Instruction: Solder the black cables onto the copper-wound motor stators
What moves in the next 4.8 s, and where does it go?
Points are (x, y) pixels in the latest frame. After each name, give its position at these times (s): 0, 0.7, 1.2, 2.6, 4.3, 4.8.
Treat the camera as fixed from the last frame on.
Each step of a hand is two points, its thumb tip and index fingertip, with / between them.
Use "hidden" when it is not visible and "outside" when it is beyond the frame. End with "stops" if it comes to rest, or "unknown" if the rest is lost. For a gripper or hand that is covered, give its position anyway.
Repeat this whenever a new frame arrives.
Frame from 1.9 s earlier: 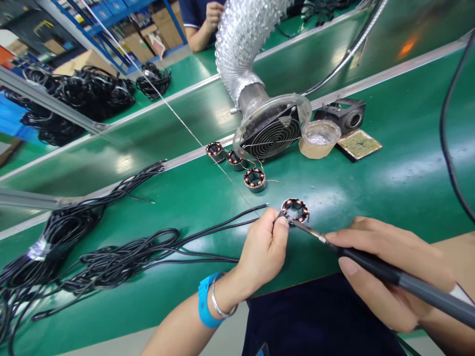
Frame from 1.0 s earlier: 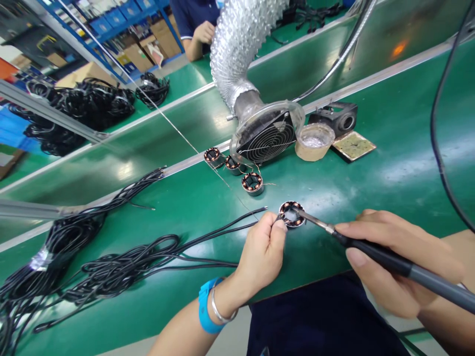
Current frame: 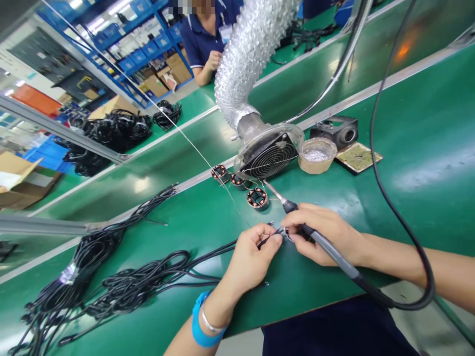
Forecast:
soldering iron: (315, 236) (312, 232) (307, 230) (344, 223) hidden hidden
copper-wound motor stator: (297, 231) (293, 233) (297, 231) (336, 273) stops
copper-wound motor stator: (257, 198) (257, 198) (257, 198) (312, 223) hidden hidden
black cable: (197, 261) (199, 256) (200, 255) (256, 301) stops
black cable: hidden hidden hidden (207, 258) (223, 294) outside
left hand: (284, 233)/(277, 243) (276, 226)/(275, 234) (278, 234)/(279, 244) (297, 223)/(290, 233) (217, 300)/(223, 289) (166, 319)/(172, 326)
right hand: (296, 230)/(284, 227) (294, 226)/(280, 224) (287, 232)/(276, 224) (322, 234)/(313, 214) unknown

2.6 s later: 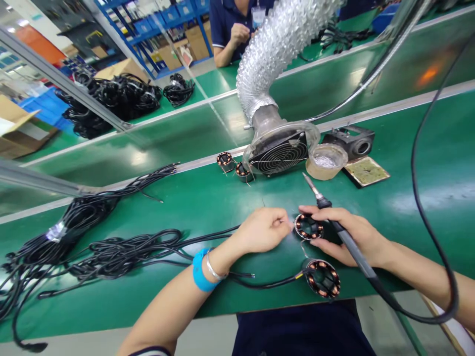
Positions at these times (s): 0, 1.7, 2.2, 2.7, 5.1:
soldering iron: (341, 232) hidden hidden (330, 235) (311, 227)
copper-wound motor stator: (309, 226) hidden hidden (304, 224) (293, 220)
black cable: (200, 240) (210, 277) (144, 324) (229, 223) (222, 236)
left hand: (295, 223)/(286, 232) (202, 281)/(210, 272) (151, 290)/(155, 297) (221, 229)/(220, 233) (138, 186)/(146, 193)

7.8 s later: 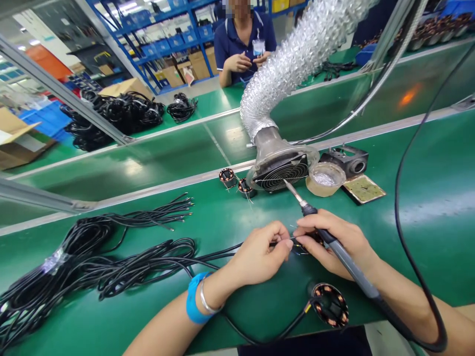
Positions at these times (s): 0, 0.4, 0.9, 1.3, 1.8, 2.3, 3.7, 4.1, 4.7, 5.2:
soldering iron: (330, 240) (329, 249) (369, 243) (369, 238) (361, 247) (362, 265) (366, 259) (348, 254) (329, 249) (330, 251)
black cable: (219, 256) (215, 255) (210, 251) (210, 251) (211, 250) (212, 250) (213, 249) (212, 250) (219, 251) (214, 256)
left hand: (291, 242)/(288, 247) (291, 231)/(284, 238) (283, 225)/(281, 230) (284, 226)/(282, 231) (285, 225)/(282, 230) (285, 226)/(283, 231) (283, 226)/(283, 232) (284, 226)/(283, 232) (288, 247)/(284, 255) (280, 241)/(276, 251)
right hand: (303, 234)/(298, 223) (302, 234)/(299, 231) (337, 230)/(326, 224) (335, 225)/(330, 223) (328, 237)/(320, 229) (335, 253)/(322, 239) (337, 247)/(328, 229) unknown

